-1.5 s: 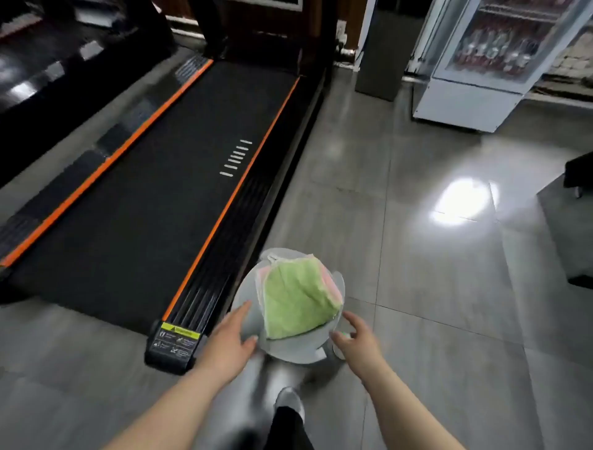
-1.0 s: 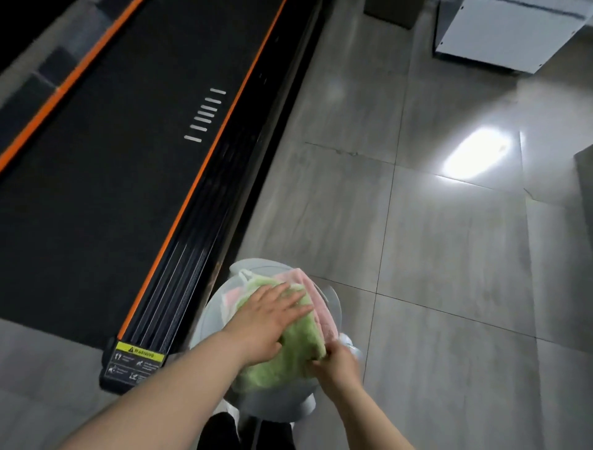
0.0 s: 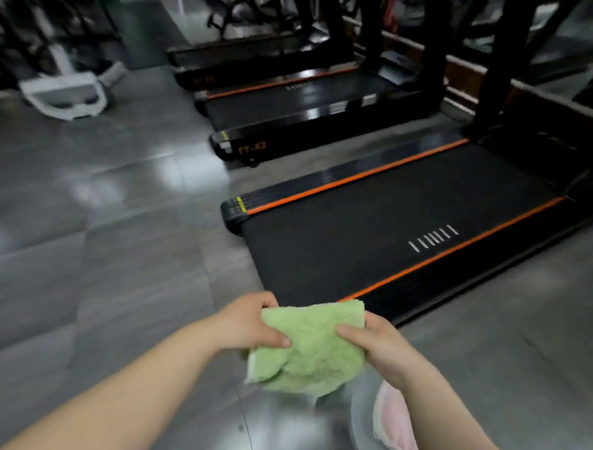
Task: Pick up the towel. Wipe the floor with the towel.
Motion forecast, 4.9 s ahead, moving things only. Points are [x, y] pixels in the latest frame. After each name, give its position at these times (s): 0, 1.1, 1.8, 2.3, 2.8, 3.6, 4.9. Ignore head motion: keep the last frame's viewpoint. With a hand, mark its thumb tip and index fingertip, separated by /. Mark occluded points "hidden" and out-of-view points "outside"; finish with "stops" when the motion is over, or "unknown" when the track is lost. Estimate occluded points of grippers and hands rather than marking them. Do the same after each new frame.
green towel: [308, 347] outside outside outside [104, 438] [104, 395] outside
left hand: [293, 341]/[275, 320] outside outside outside/[74, 442] outside outside outside
right hand: [330, 333]/[321, 318] outside outside outside/[90, 439] [90, 448]/[114, 433] [106, 398]/[105, 378] outside

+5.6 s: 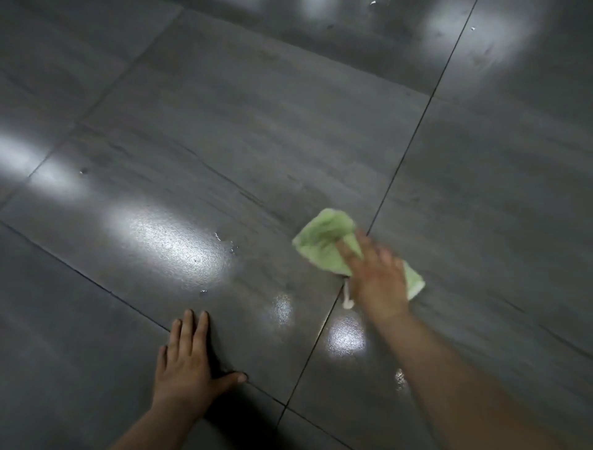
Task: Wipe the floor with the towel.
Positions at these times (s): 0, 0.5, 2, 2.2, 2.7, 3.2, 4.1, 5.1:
green towel: [352, 255] [396, 344] [325, 321] [307, 310] [235, 277] [165, 259] [355, 280] [270, 269]
left hand: [251, 363]/[196, 298] [252, 363]/[211, 301] [196, 339]/[198, 295] [155, 252]/[137, 200] [128, 269]/[123, 260] [106, 264]/[116, 256] [117, 279]/[121, 255] [183, 314]/[167, 262]
right hand: [345, 293]/[339, 240] [377, 379]/[381, 329] [300, 371]/[309, 290] [329, 349]/[300, 260] [242, 315]/[217, 268] [176, 287]/[157, 252] [327, 293]/[349, 255] [273, 303]/[277, 261]

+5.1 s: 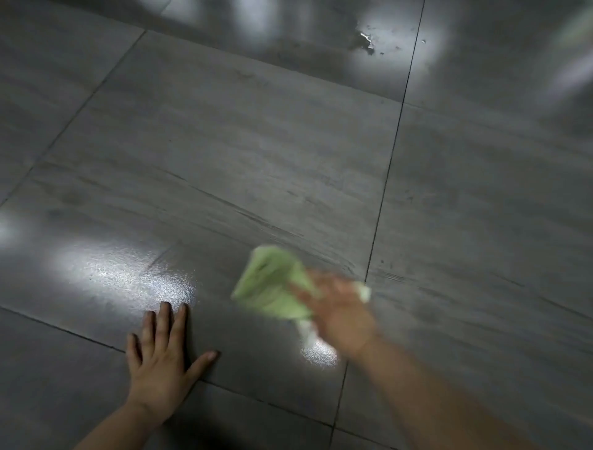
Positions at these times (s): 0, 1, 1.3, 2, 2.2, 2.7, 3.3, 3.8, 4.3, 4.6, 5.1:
green towel: [289, 288] [339, 272] [355, 280] [190, 237] [184, 282] [224, 344] [287, 336] [360, 390] [394, 403] outside [591, 396]
left hand: [217, 354]/[174, 300] [179, 372]/[156, 311] [163, 352]/[142, 328] [79, 314]/[78, 308] [84, 330]/[75, 310] [94, 326]/[70, 299] [202, 341]/[159, 292] [349, 422]/[268, 355] [320, 408]/[280, 343] [316, 414]/[282, 346] [311, 402]/[284, 350]
right hand: [299, 322]/[294, 279] [348, 298]/[353, 257] [355, 286]/[383, 244] [166, 268]/[170, 231] [202, 306]/[172, 289] [239, 375]/[213, 350] [324, 371]/[281, 354] outside/[351, 400] outside/[380, 404] outside [558, 434]/[548, 391]

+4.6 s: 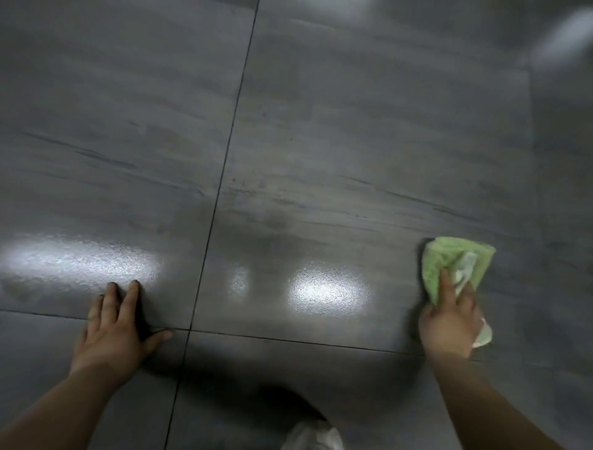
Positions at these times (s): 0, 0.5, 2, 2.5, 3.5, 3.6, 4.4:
green towel: [456, 286] [411, 264] outside outside outside outside [77, 93]
left hand: [171, 324]/[132, 273] [163, 314]/[136, 276] outside outside outside outside outside
right hand: [422, 304]/[433, 281] [383, 298]/[386, 268] outside outside outside outside [78, 118]/[51, 75]

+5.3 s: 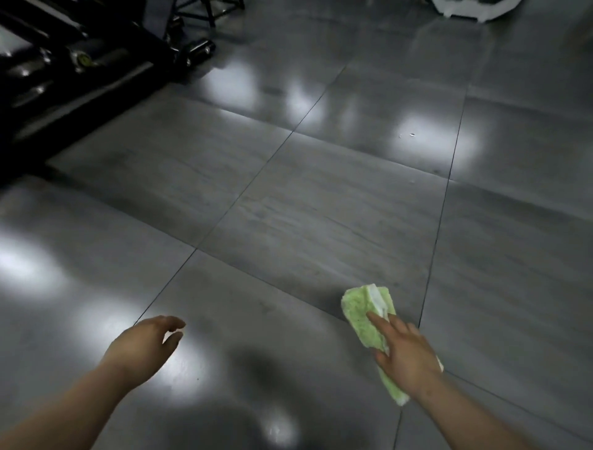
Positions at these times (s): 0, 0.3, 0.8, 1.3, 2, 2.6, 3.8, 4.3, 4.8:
green towel: [383, 336] [335, 307] [319, 276] [362, 303] [393, 340] [372, 331] [477, 285] [440, 258] [416, 254]
left hand: [181, 321]/[188, 310] [225, 305]/[211, 282] [223, 303]/[209, 286] [228, 309]/[211, 288] [220, 326]/[206, 303] [223, 315]/[215, 305] [354, 253]/[341, 225] [320, 257]/[294, 231] [294, 274]/[264, 249]
right hand: [363, 340]/[364, 299] [326, 312]/[332, 282] [315, 290]/[309, 280] [358, 317]/[353, 301] [377, 346]/[386, 314] [362, 336]/[360, 307] [455, 286]/[467, 272] [427, 264]/[436, 245] [415, 264]/[411, 242]

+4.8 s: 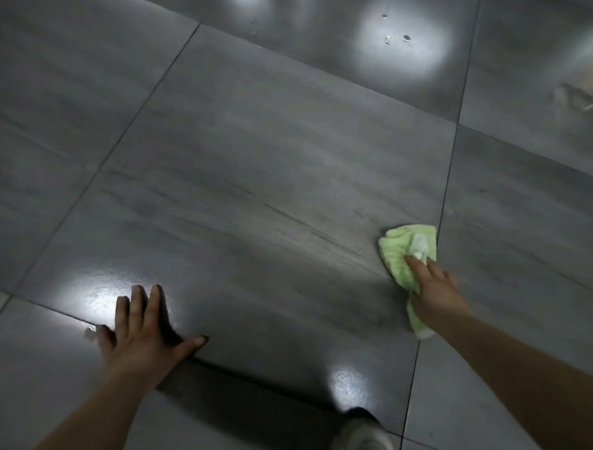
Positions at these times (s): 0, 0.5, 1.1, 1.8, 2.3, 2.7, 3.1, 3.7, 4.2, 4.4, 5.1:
green towel: [414, 271] [418, 325] [229, 303] [363, 264] [307, 315] [261, 418] [506, 351] [342, 261] [402, 293] [409, 317] [358, 252]
left hand: [211, 334]/[155, 280] [171, 372]/[142, 287] [175, 365]/[127, 317] [178, 379]/[133, 318] [183, 374]/[130, 317] [186, 387]/[143, 320] [237, 355]/[210, 317] [301, 317]/[260, 249] [295, 303]/[260, 248] [311, 337]/[266, 257] [110, 372]/[71, 344]
right hand: [413, 288]/[406, 247] [396, 336]/[418, 306] [226, 338]/[219, 310] [361, 283]/[353, 253] [316, 338]/[300, 313] outside/[251, 432] [481, 356]/[498, 336] [334, 298]/[327, 264] [376, 308]/[386, 276] [406, 347]/[405, 307] [330, 259]/[350, 230]

